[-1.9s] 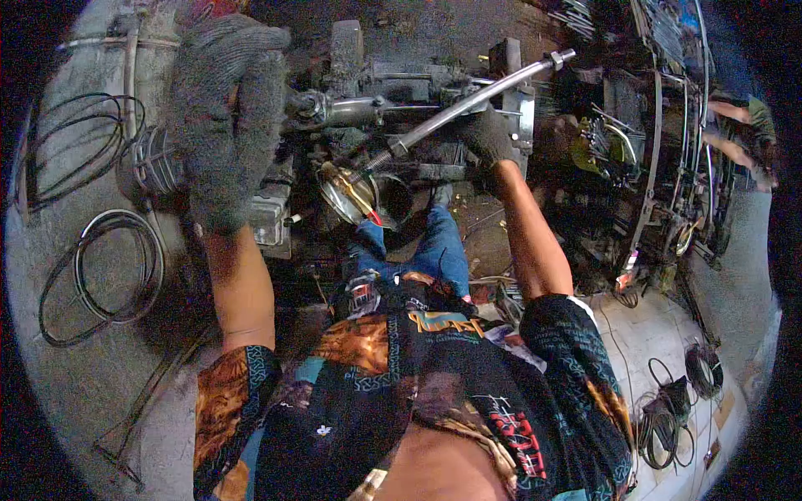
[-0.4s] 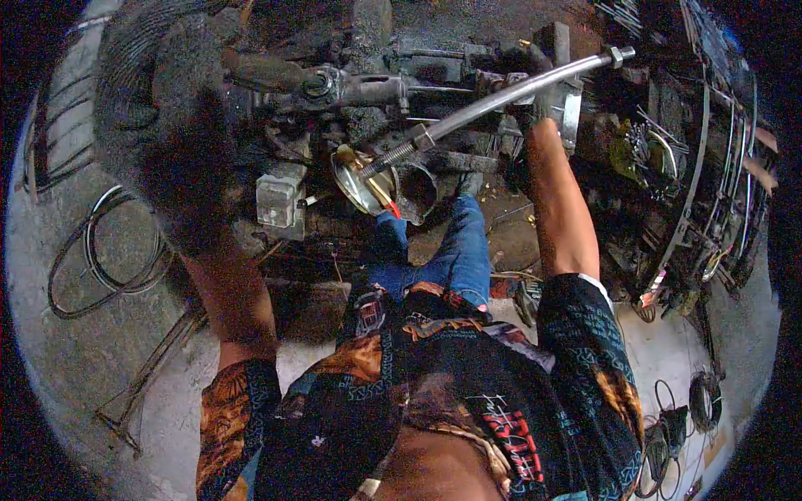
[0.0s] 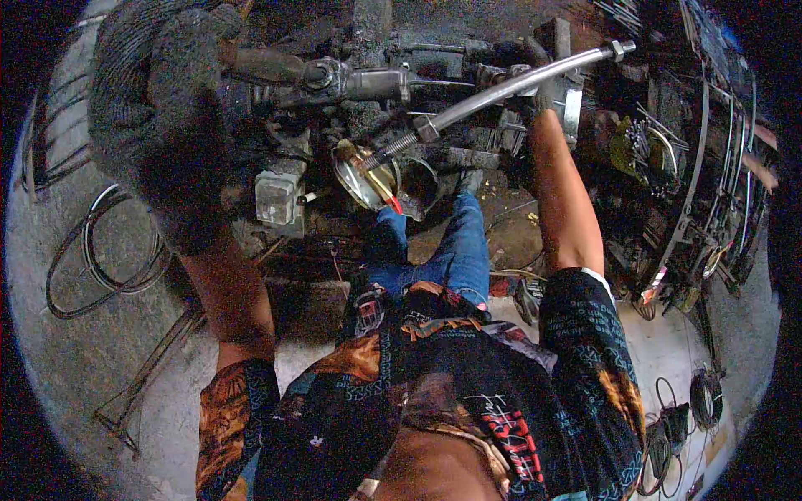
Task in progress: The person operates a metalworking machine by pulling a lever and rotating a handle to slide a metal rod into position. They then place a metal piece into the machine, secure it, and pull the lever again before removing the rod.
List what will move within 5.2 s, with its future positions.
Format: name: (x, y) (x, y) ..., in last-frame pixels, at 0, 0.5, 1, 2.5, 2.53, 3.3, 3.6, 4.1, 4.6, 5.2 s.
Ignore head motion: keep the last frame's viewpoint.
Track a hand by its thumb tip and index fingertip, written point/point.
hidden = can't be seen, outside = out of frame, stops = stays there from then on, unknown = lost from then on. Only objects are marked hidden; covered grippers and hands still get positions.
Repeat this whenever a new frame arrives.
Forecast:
metal lever with wooden grip: (244, 63) (250, 69) (258, 68) (209, 112) (210, 111) (226, 100) (232, 104) (235, 114) (239, 111) (242, 118)
left hand: (191, 52)/(182, 37) (190, 66)/(181, 51) (186, 71)/(177, 59) (181, 132)/(154, 143) (184, 130)/(155, 142) (179, 112)/(168, 121) (179, 116)/(170, 121) (167, 120)/(155, 122) (166, 131)/(170, 121) (186, 135)/(186, 110)
right hand: (535, 51)/(515, 44) (533, 52)/(517, 43) (521, 55)/(504, 57) (482, 76)/(483, 75) (484, 73)/(484, 73) (478, 82)/(485, 81) (482, 77)/(487, 81) (480, 74)/(479, 68) (476, 77)/(480, 76) (495, 69)/(491, 72)

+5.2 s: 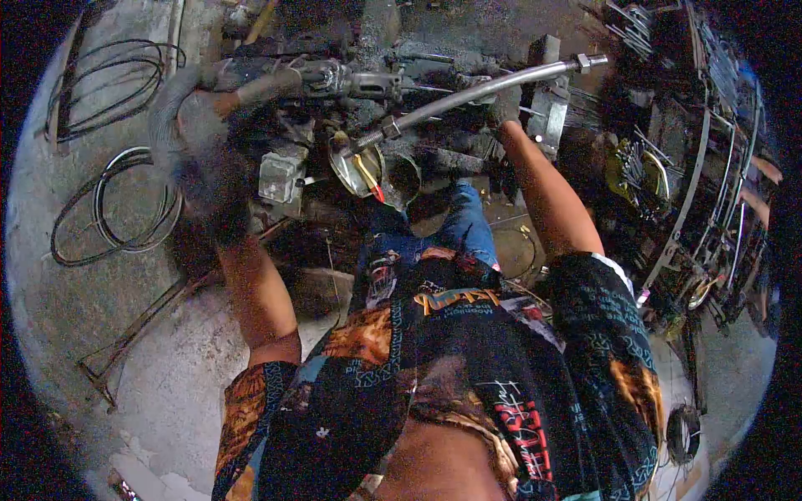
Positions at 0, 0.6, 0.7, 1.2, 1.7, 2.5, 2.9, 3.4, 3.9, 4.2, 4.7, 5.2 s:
metal lever with wooden grip: (248, 93) (235, 72) (247, 65) (301, 114) (202, 109) (254, 126) (273, 128) (266, 129) (286, 134) (281, 138) (277, 136) (286, 135)
long steel handle rod with nuts: (471, 93) (490, 84) (500, 84) (509, 80) (474, 71) (479, 74) (488, 76) (487, 74) (484, 76) stops
left hand: (206, 100)/(208, 83) (248, 67)/(231, 8) (266, 67)/outside (311, 123)/(290, 65) (217, 109)/(187, 66) (273, 133)/(244, 94) (287, 137)/(265, 102) (279, 137)/(254, 107) (301, 145)/(273, 112) (289, 147)/(267, 115) (283, 142)/(262, 114) (294, 145)/(266, 115)
right hand: (482, 72)/(479, 75) (523, 44)/(539, 31) (491, 23)/(505, 9) (491, 24)/(503, 12) (454, 18)/(468, 8) (460, 31)/(471, 18) (466, 34)/(474, 22) (506, 33)/(515, 20) (498, 33)/(509, 28) (496, 33)/(507, 27) (500, 35)/(507, 35) (500, 40)/(509, 38)

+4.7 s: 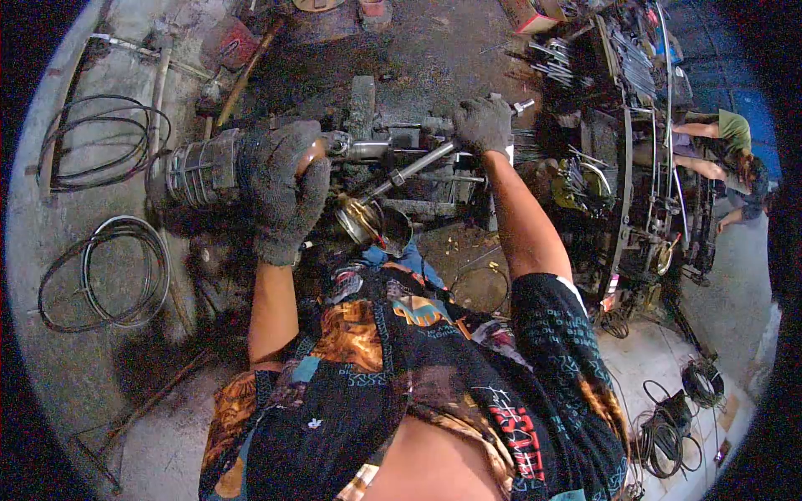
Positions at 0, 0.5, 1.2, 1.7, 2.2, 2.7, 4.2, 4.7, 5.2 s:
metal lever with wooden grip: (318, 148) (323, 149) (329, 143) (333, 140) stops
left hand: (320, 155)/(314, 130) (325, 159)/(316, 132) (330, 152)/(325, 126) (337, 148)/(331, 121) stops

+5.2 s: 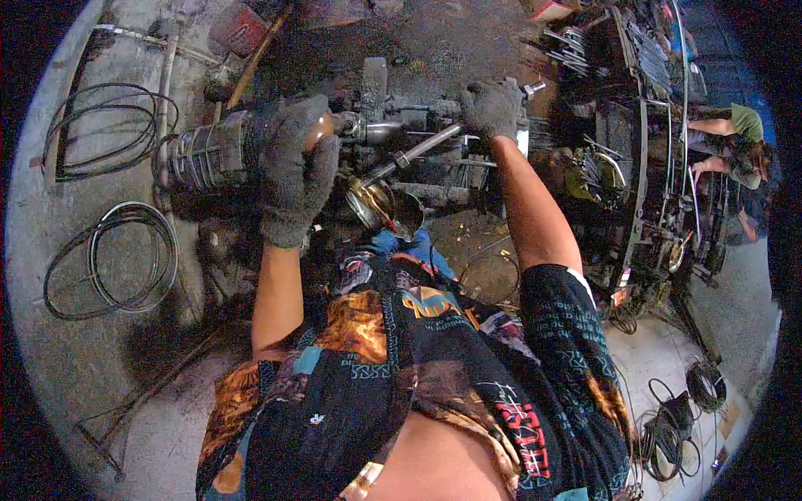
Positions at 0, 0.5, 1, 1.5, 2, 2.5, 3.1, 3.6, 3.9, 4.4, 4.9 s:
metal lever with wooden grip: (327, 125) (326, 124) (327, 124) (331, 119) (324, 119) (325, 118) (325, 119) (328, 116) (293, 118) (263, 109) (305, 169)
long steel handle rod with nuts: (455, 129) (455, 129) (455, 129) (454, 127) (450, 127) (451, 127) (451, 126) (452, 126) (453, 127) (451, 121) (445, 113)
left hand: (329, 135)/(321, 104) (330, 135)/(320, 104) (329, 134)/(320, 105) (335, 132)/(326, 99) (326, 130)/(316, 100) (328, 132)/(318, 101) (328, 131)/(321, 101) (332, 126)/(327, 100) (309, 100)/(305, 89) (232, 95)/(233, 82) (268, 179)/(296, 185)
right hand: (464, 93)/(472, 90) (466, 91)/(473, 90) (465, 92)/(472, 90) (463, 91)/(470, 92) (462, 88)/(466, 84) (460, 90)/(466, 88) (459, 91)/(467, 89) (461, 89)/(467, 87) (462, 92)/(469, 91) (466, 92)/(469, 87) (455, 88)/(459, 79)

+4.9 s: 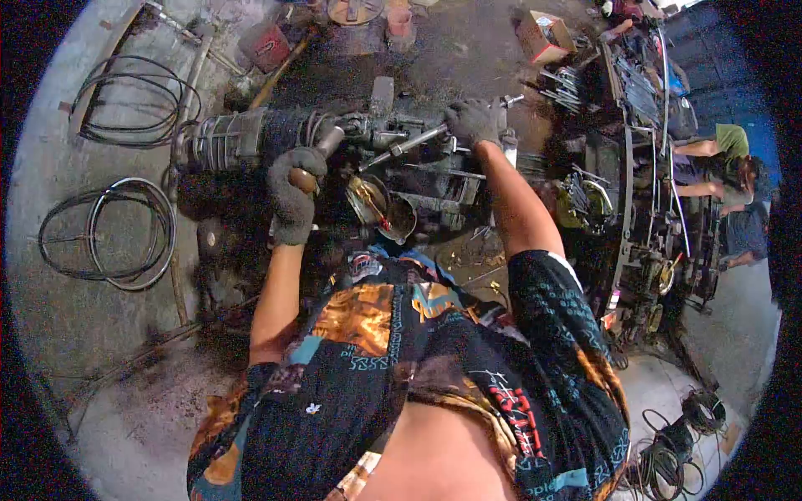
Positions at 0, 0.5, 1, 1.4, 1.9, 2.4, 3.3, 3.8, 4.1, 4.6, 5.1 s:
metal lever with wooden grip: (322, 150) (362, 134) (313, 139) (299, 140) (292, 135) (290, 135) (285, 138) (284, 139) (283, 138) (278, 144) (277, 142)
long steel handle rod with nuts: (442, 128) (438, 123) (415, 119) (413, 117) (409, 119) stops
left hand: (288, 154)/(312, 164) (362, 129)/(367, 130) (307, 130)/(315, 130) (295, 136)/(302, 131) (285, 132)/(291, 124) (278, 135)/(287, 132) (273, 136)/(279, 136) (271, 135)/(272, 130) (268, 135)/(274, 133) (261, 140)/(265, 137) (262, 140)/(266, 138)
right hand: (452, 105)/(456, 99) (446, 116)/(443, 107) (426, 119)/(428, 101) (423, 124)/(422, 102) (413, 123)/(415, 110) (410, 129)/(410, 115) (412, 130)/(413, 113) stops

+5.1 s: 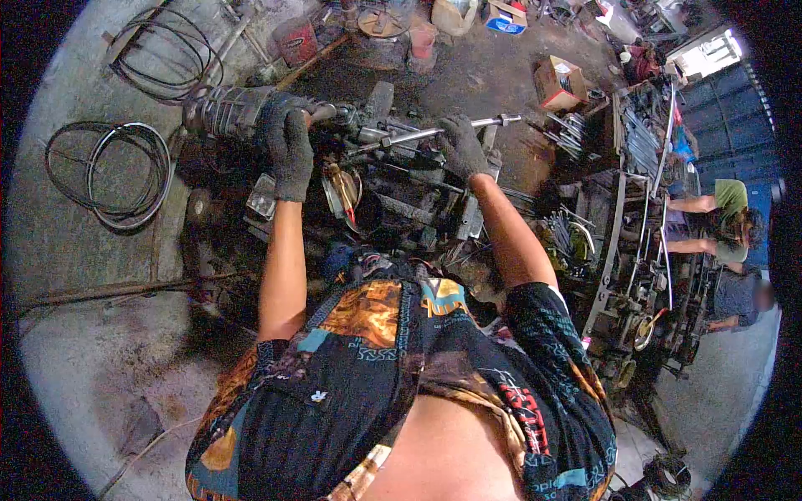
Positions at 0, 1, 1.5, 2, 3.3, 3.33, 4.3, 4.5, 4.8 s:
metal lever with wooden grip: (312, 115) (314, 115) (313, 115) (318, 118) (359, 143) (360, 142) (362, 148) (341, 118) (294, 140)
long steel handle rod with nuts: (434, 130) (436, 132) (438, 133) (444, 140) (481, 170) (482, 171) (484, 178) stops
left hand: (298, 109)/(302, 110) (298, 108)/(304, 106) (295, 111)/(298, 105) (301, 117)/(311, 118) (358, 168)/(362, 160) (359, 169)/(363, 160) (370, 150)/(369, 148) (349, 98)/(348, 96) (254, 113)/(255, 123)
right hand: (440, 139)/(443, 119) (442, 143)/(444, 121) (445, 142)/(447, 122) (448, 134)/(457, 131) (487, 145)/(499, 141) (487, 146)/(499, 141) (491, 151)/(503, 148) stops

